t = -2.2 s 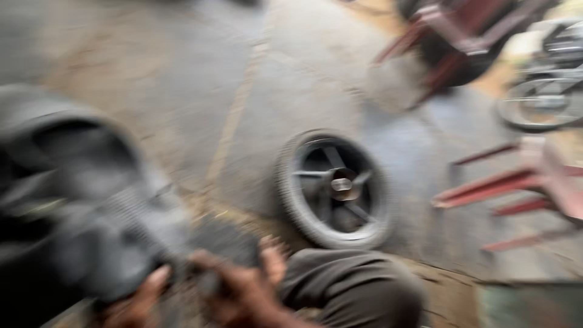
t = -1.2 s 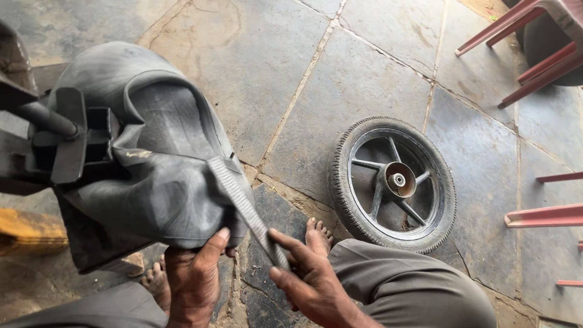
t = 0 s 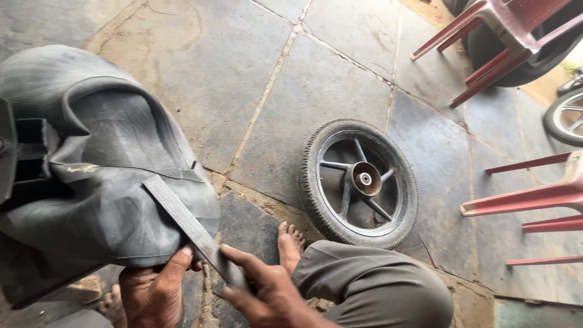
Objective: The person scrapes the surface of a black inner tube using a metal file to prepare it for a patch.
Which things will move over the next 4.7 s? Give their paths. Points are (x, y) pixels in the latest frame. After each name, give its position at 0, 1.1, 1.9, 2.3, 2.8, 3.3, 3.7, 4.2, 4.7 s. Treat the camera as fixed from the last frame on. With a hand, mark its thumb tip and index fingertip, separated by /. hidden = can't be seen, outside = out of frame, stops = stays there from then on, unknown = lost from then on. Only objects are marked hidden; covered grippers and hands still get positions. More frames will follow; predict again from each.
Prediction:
flat metal file: (195, 231) (217, 224) (218, 226) (218, 225) (214, 222) (211, 216) (207, 221) (219, 222) (204, 234)
left hand: (187, 252)/(187, 242) (192, 253)/(194, 248) (196, 252)/(195, 240) (195, 252)/(196, 244) (196, 250)/(194, 237) (193, 252)/(192, 244) (194, 254)/(199, 250) stops
right hand: (223, 285)/(222, 240) (239, 287)/(236, 244) (244, 287)/(242, 243) (242, 284)/(240, 241) (238, 281)/(237, 239) (236, 272)/(239, 229) (234, 276)/(235, 233) (244, 280)/(243, 237) (238, 286)/(236, 241)

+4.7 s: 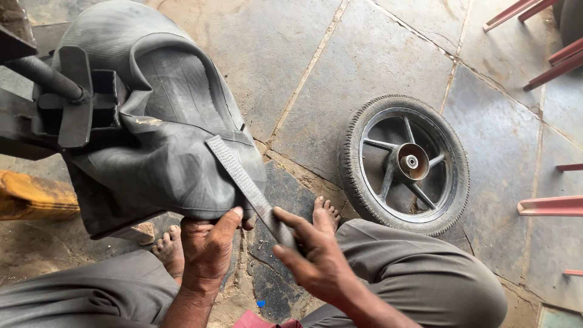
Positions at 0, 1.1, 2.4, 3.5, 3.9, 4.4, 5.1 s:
flat metal file: (251, 192) (267, 180) (270, 174) (265, 168) (280, 165) (269, 175) (260, 172)
black rubber inner tube: (160, 125) (166, 121) (166, 122) (175, 138) (185, 141) (185, 139) (184, 133)
left hand: (237, 210)/(243, 207) (242, 201)/(247, 199) (244, 201)/(250, 199) (252, 200)/(248, 186) (251, 207)/(242, 191) (249, 201)/(247, 186) (254, 202)/(258, 195)
right hand: (278, 246)/(280, 204) (288, 238)/(293, 201) (288, 233)/(292, 193) (285, 229)/(287, 190) (302, 234)/(304, 193) (290, 242)/(291, 201) (291, 240)/(292, 200)

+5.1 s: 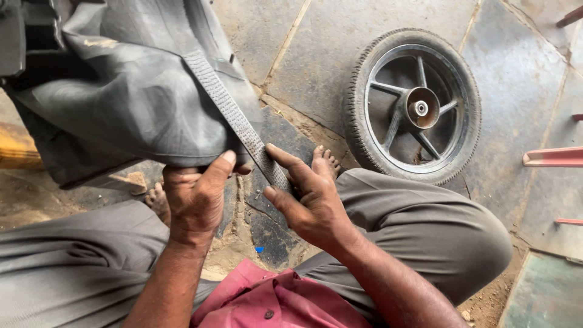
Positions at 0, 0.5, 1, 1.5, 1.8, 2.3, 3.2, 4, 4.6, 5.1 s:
flat metal file: (237, 120) (246, 128) (242, 136) (232, 133) (239, 134) (235, 126) (236, 122) (239, 123) (240, 139) (237, 137)
left hand: (230, 156)/(234, 147) (226, 158)/(227, 151) (221, 159)/(221, 148) (223, 158)/(225, 148) (221, 158)/(223, 149) (221, 157)/(223, 148) (225, 158)/(225, 148) (227, 155)/(233, 153) stops

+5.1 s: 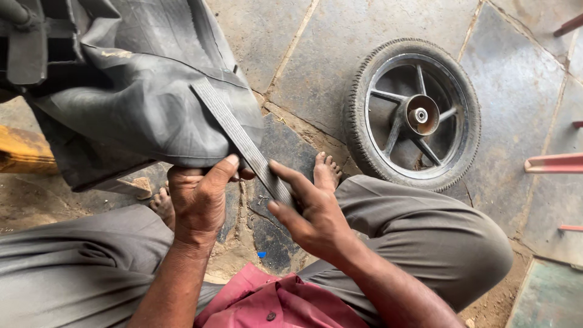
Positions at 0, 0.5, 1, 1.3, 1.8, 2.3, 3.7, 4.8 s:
flat metal file: (241, 140) (239, 135) (246, 128) (238, 132) (249, 126) (261, 126) (283, 126) (239, 139)
right hand: (273, 206)/(275, 162) (271, 200)/(272, 157) (276, 195)/(279, 151) (270, 196)/(271, 152) (276, 192)/(280, 148) (284, 195)/(288, 154) (296, 181)/(295, 150) (268, 207)/(270, 161)

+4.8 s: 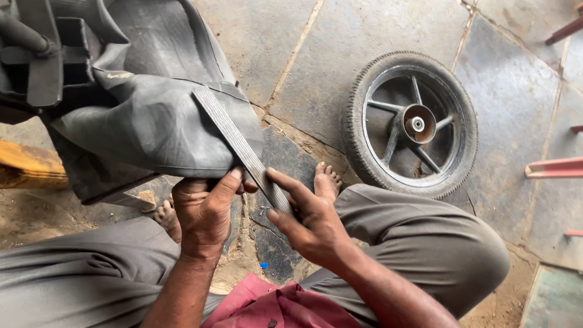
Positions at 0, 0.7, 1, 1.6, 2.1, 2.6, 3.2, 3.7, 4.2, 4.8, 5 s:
flat metal file: (241, 149) (249, 143) (248, 139) (239, 150) (244, 145) (249, 141) (240, 154) (236, 147) (239, 142) (238, 152) (233, 141)
right hand: (270, 214)/(271, 169) (278, 213)/(278, 170) (276, 205)/(277, 159) (268, 214)/(268, 169) (270, 207)/(271, 165) (276, 204)/(279, 161) (270, 216)/(270, 172) (267, 210)/(267, 167) (269, 206)/(268, 165) (267, 214)/(265, 173) (265, 206)/(265, 166)

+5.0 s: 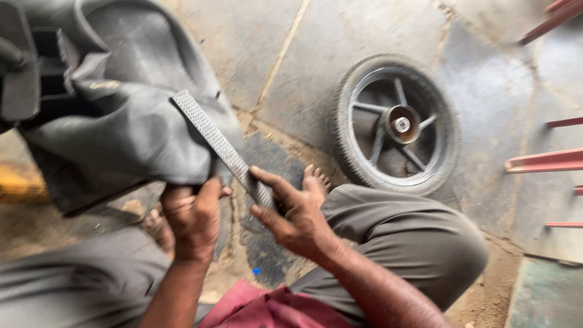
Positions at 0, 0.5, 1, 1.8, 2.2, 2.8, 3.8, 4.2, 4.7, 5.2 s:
flat metal file: (223, 149) (228, 156) (229, 155) (230, 154) (237, 153) (244, 158) (244, 151) (246, 149) (249, 153) (238, 156)
black rubber inner tube: (128, 98) (181, 113) (199, 151) (130, 93) (137, 93) (133, 93) (140, 92) (141, 91) stops
left hand: (216, 177)/(220, 175) (206, 186)/(208, 187) (255, 202)/(254, 205) (221, 184)/(222, 179) (224, 183)/(223, 176) (222, 182)/(220, 178) (227, 179)/(231, 180) (230, 180)/(235, 183) (232, 182)/(236, 178) (233, 181)/(241, 180)
right hand: (255, 214)/(255, 175) (257, 223)/(257, 180) (234, 249)/(230, 198) (257, 216)/(259, 177) (264, 215)/(266, 176) (267, 219)/(269, 180) (268, 215)/(271, 175) (268, 214)/(271, 175) (271, 217)/(272, 178) (263, 217)/(264, 180)

